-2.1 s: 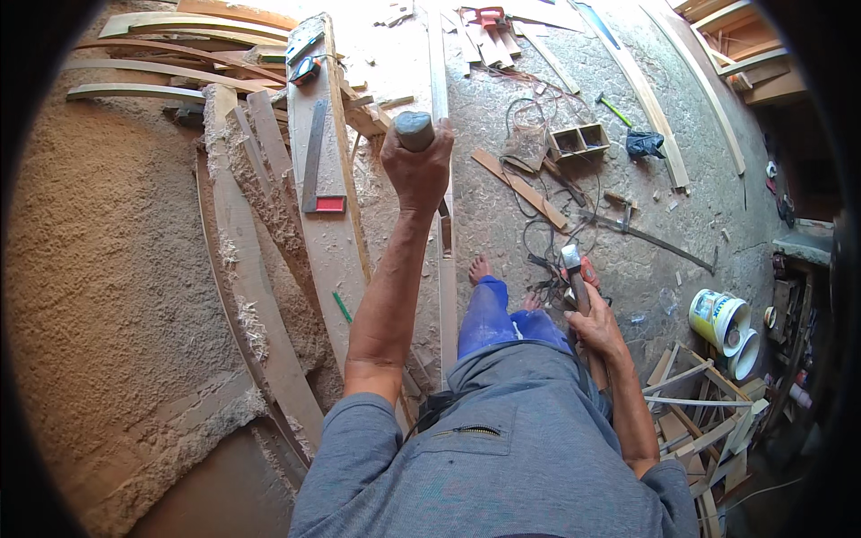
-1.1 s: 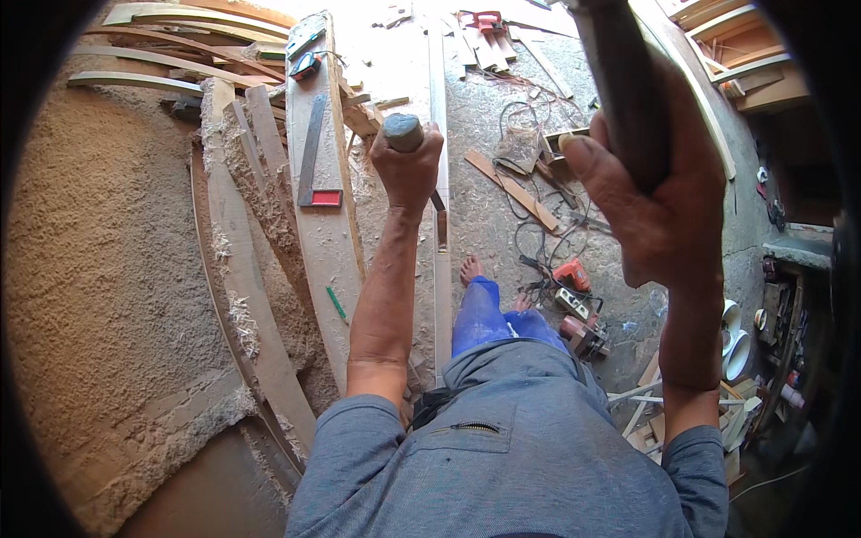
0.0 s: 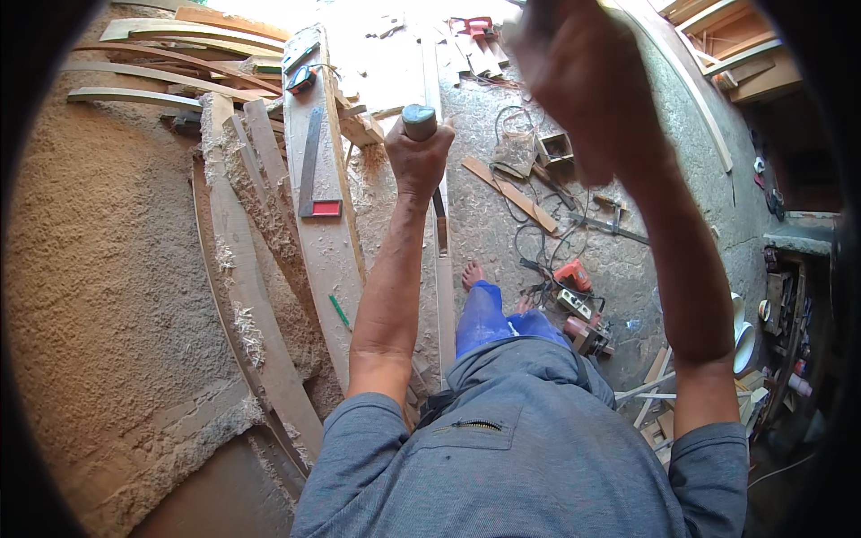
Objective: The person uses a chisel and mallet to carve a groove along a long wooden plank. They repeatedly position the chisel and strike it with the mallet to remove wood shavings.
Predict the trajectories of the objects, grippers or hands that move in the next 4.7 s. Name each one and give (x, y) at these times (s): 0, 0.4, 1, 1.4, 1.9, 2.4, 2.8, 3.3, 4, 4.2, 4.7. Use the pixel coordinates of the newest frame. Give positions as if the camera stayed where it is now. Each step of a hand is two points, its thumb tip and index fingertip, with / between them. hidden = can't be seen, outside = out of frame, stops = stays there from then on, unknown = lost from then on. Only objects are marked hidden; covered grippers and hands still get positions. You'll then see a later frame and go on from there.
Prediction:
wooden-handled chisel: (420, 128) (424, 134) (430, 159) (468, 145) (443, 246) (384, 193) (404, 168) (444, 189) (423, 139) (426, 141) (420, 149)
metal-headed mallet with wooden handle: (541, 19) (678, 119) (543, 214) (601, 311) (577, 291) (572, 290) (564, 294) (562, 281) (519, 139) (621, 122) (663, 64)
left hand: (454, 125)/(442, 123) (454, 127)/(440, 131) (450, 102)/(443, 110) (497, 154)/(479, 150) (448, 250)/(444, 237) (421, 174)/(407, 183) (434, 151)/(424, 160) (471, 179)/(455, 178) (454, 135)/(443, 138) (452, 137)/(446, 146) (459, 145)/(446, 154)
right hand: (524, 89)/(515, 51) outside (543, 245)/(547, 196) (593, 331)/(598, 303) (572, 311)/(576, 285) (567, 310)/(571, 281) (560, 317)/(563, 287) (555, 306)/(564, 261) (540, 188)/(527, 111) (552, 91)/(554, 22) (569, 100)/(575, 28)

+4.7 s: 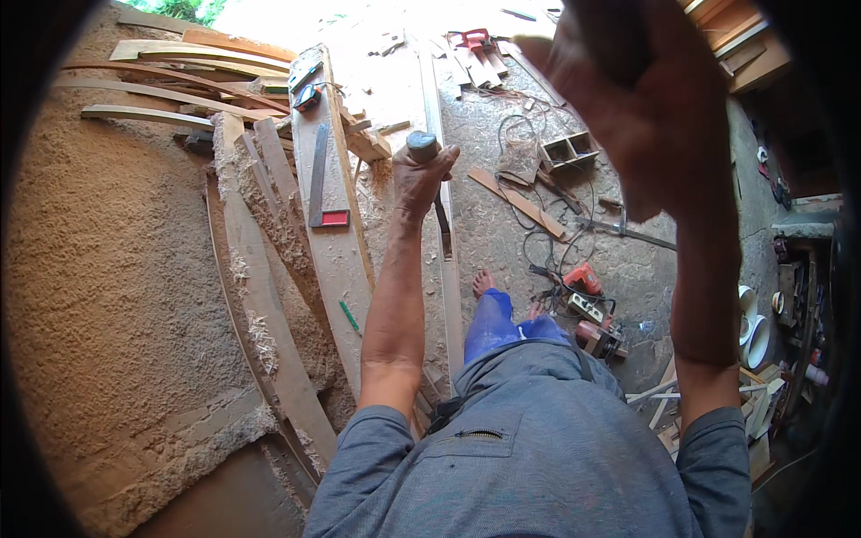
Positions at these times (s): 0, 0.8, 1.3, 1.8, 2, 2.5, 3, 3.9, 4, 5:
wooden-handled chisel: (424, 152) (445, 139) (444, 180) (441, 168) (404, 182) (414, 174) (421, 162) (428, 164) (430, 164) (442, 155)
metal-headed mallet with wooden handle: (612, 40) (569, 17) (571, 251) (607, 301) (590, 299) (582, 300) (579, 300) (578, 305) (578, 304) (550, 225)
left hand: (460, 148)/(448, 157) (470, 141)/(459, 149) (455, 127)/(453, 134) (474, 169)/(457, 170) (437, 163)/(425, 174) (442, 155)/(430, 161) (453, 149)/(442, 157) (468, 158)/(455, 164) (464, 157)/(451, 163) (472, 151)/(458, 156)
right hand: (532, 85)/(528, 22) (542, 28)/outside (564, 279)/(573, 232) (596, 323)/(606, 289) (584, 322)/(593, 286) (576, 323)/(582, 289) (574, 323)/(580, 289) (576, 325)/(579, 295) (575, 325)/(579, 295) (536, 255)/(543, 196)

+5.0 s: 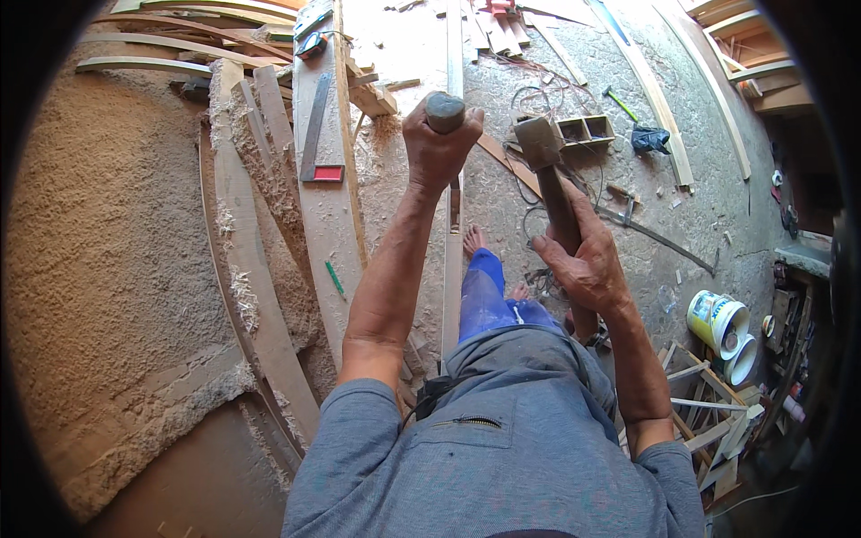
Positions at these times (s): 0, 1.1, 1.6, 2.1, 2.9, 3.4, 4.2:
wooden-handled chisel: (445, 117) (439, 109) (443, 101) (456, 137) (446, 142) (449, 197) (415, 132)
metal-headed mallet with wooden handle: (560, 208) (697, 145) (543, 101) (540, 156) (570, 217) (613, 304) (588, 286)
left hand: (479, 116)/(463, 120) (471, 109)/(457, 111) (476, 102)/(463, 104) (489, 117)/(479, 102) (460, 77)/(456, 84) (456, 203)/(456, 186) (460, 128)/(441, 124)
right hand: (540, 240)/(555, 175) (649, 10)/outside (558, 160)/(548, 65) (567, 191)/(547, 129) (564, 248)/(574, 195) (601, 321)/(611, 289) (578, 308)/(586, 278)

